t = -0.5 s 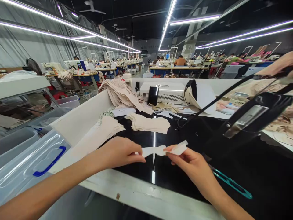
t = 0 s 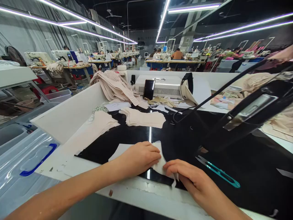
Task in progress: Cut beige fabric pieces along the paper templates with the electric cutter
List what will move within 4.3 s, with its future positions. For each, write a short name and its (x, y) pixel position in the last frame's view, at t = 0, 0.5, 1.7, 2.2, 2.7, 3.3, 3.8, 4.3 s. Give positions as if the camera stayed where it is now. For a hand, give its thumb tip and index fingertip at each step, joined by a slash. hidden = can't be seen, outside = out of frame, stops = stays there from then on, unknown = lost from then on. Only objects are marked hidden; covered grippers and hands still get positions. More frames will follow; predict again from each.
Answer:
pale beige fabric piece: (157, 161) (168, 171) (174, 181) (164, 175) (163, 174) (164, 174) (163, 174) (170, 182)
black electric cutter: (243, 116) (243, 116) (201, 107) (205, 106) stops
left hand: (159, 161)/(159, 163) (162, 169)/(163, 173) (166, 165)/(169, 172) (164, 158)/(164, 152) (162, 156)/(164, 150) (161, 156)/(164, 153) (160, 155)/(165, 150) (163, 165)/(164, 172)
right hand: (174, 170)/(165, 181) (232, 142)/(246, 116) (193, 115)/(191, 109) (193, 111)/(195, 107) (197, 111)/(193, 110) (196, 110)/(190, 109) (196, 114)/(191, 112) (194, 116)/(191, 114)

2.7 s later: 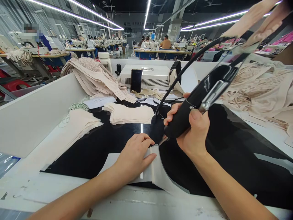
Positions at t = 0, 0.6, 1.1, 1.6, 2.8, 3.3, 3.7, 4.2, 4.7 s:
pale beige fabric piece: (153, 171) (154, 171) (153, 172) (160, 179) (163, 180) (162, 180) (162, 180) (163, 180) (150, 164)
black electric cutter: (201, 101) (199, 99) (201, 104) (200, 102) (205, 99) (203, 102) (200, 103) (197, 104) (226, 97)
left hand: (151, 153)/(153, 146) (150, 153)/(154, 149) (150, 152)/(154, 146) (153, 162)/(154, 169) (156, 161)/(159, 161) (155, 162)/(159, 160) (155, 162)/(158, 159) (154, 161)/(157, 160) (145, 150)/(148, 150)
right hand: (188, 105)/(183, 104) (186, 104)/(180, 102) (187, 109)/(180, 106) (185, 112)/(181, 108) (189, 110)/(187, 101) (182, 113)/(183, 109) (182, 113)/(181, 108) (177, 114)/(176, 106) (179, 112)/(194, 104)

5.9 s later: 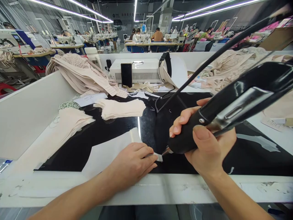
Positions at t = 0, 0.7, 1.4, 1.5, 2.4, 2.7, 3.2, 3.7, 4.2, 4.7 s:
pale beige fabric piece: (117, 148) (117, 148) (116, 148) (116, 148) (123, 147) (124, 148) (123, 146) stops
black electric cutter: (231, 107) (231, 106) (235, 113) (237, 114) (223, 108) (225, 108) (228, 113) (227, 113) (227, 119) (236, 121)
left hand: (157, 162)/(156, 160) (159, 162)/(158, 158) (157, 162)/(157, 160) (156, 160)/(155, 160) (153, 167)/(156, 164) (156, 167)/(158, 166) (153, 165)/(156, 163) stops
right hand: (188, 123)/(198, 106) (184, 123)/(198, 106) (187, 127)/(197, 112) (189, 129)/(199, 112) (182, 119)/(196, 105) (181, 121)/(196, 106) (183, 120)/(199, 107) (182, 121)/(199, 107) (181, 131)/(194, 112) (189, 131)/(203, 112)

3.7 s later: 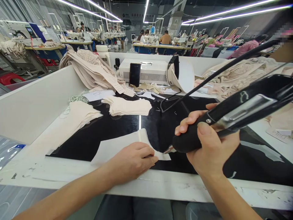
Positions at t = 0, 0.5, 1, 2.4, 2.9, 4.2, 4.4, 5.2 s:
pale beige fabric piece: (127, 141) (127, 141) (126, 141) (132, 167) (130, 166) (130, 170) (131, 170) (139, 154)
black electric cutter: (236, 114) (236, 119) (243, 122) (224, 107) (209, 110) (207, 119) (223, 118) (216, 118)
left hand: (155, 162)/(158, 161) (154, 161)/(155, 162) (155, 161)/(156, 161) (151, 159)/(159, 147) (149, 161)/(156, 146) (150, 167)/(163, 146) (149, 154)/(150, 144) (141, 139)/(147, 139)
right hand: (191, 119)/(208, 108) (191, 127)/(203, 113) (198, 128)/(212, 113) (196, 112)/(194, 109) (179, 112)/(186, 111) (179, 126)/(178, 115) (189, 125)/(193, 119) (181, 128)/(187, 114)

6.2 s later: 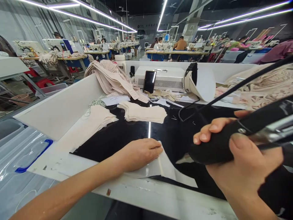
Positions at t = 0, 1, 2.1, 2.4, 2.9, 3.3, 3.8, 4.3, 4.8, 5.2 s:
pale beige fabric piece: (156, 166) (157, 167) (158, 168) (159, 168) (159, 168) (159, 168) (136, 146) (137, 148) (140, 152) (140, 149)
black electric cutter: (254, 133) (224, 108) hidden hidden hidden hidden hidden hidden hidden hidden
left hand: (157, 154)/(162, 150) (157, 155)/(163, 153) (161, 162)/(161, 163) (161, 163)/(161, 163) (157, 164)/(162, 163) (157, 162)/(159, 162) (161, 166)/(160, 168) (160, 169)/(164, 170) (167, 175)/(171, 174) (164, 164)/(166, 163)
right hand: (218, 127)/(233, 117) (191, 111)/(207, 107) (201, 120)/(210, 119) (196, 122)/(206, 115) (208, 127)/(216, 119) (208, 129)/(219, 121) (217, 141)/(232, 128) (204, 131)/(213, 125) (210, 135)/(217, 128) (212, 130)/(222, 123)

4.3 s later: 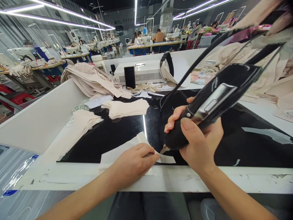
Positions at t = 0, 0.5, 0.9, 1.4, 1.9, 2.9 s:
pale beige fabric piece: (130, 145) (133, 148) (133, 145) (144, 154) (142, 156) (155, 154)
black electric cutter: hidden hidden hidden (237, 87) (230, 84) (230, 84)
left hand: (154, 160)/(158, 159) (160, 163)/(164, 161) (157, 154)/(159, 153) (143, 137)/(140, 140) (154, 138)/(145, 140) (160, 151)/(145, 140)
right hand: (175, 115)/(186, 108) (180, 118)/(189, 110) (183, 113)/(194, 105) (184, 124)/(191, 108) (197, 146)/(190, 137) (161, 140)/(153, 141)

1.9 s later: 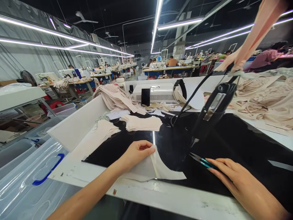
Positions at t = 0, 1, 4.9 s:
pale beige fabric piece: (150, 167) (162, 167) (140, 180)
left hand: (162, 151)/(153, 153) (166, 159)/(154, 152) (157, 160)/(141, 166)
right hand: (209, 171)/(202, 162) (168, 154)/(161, 156) unknown

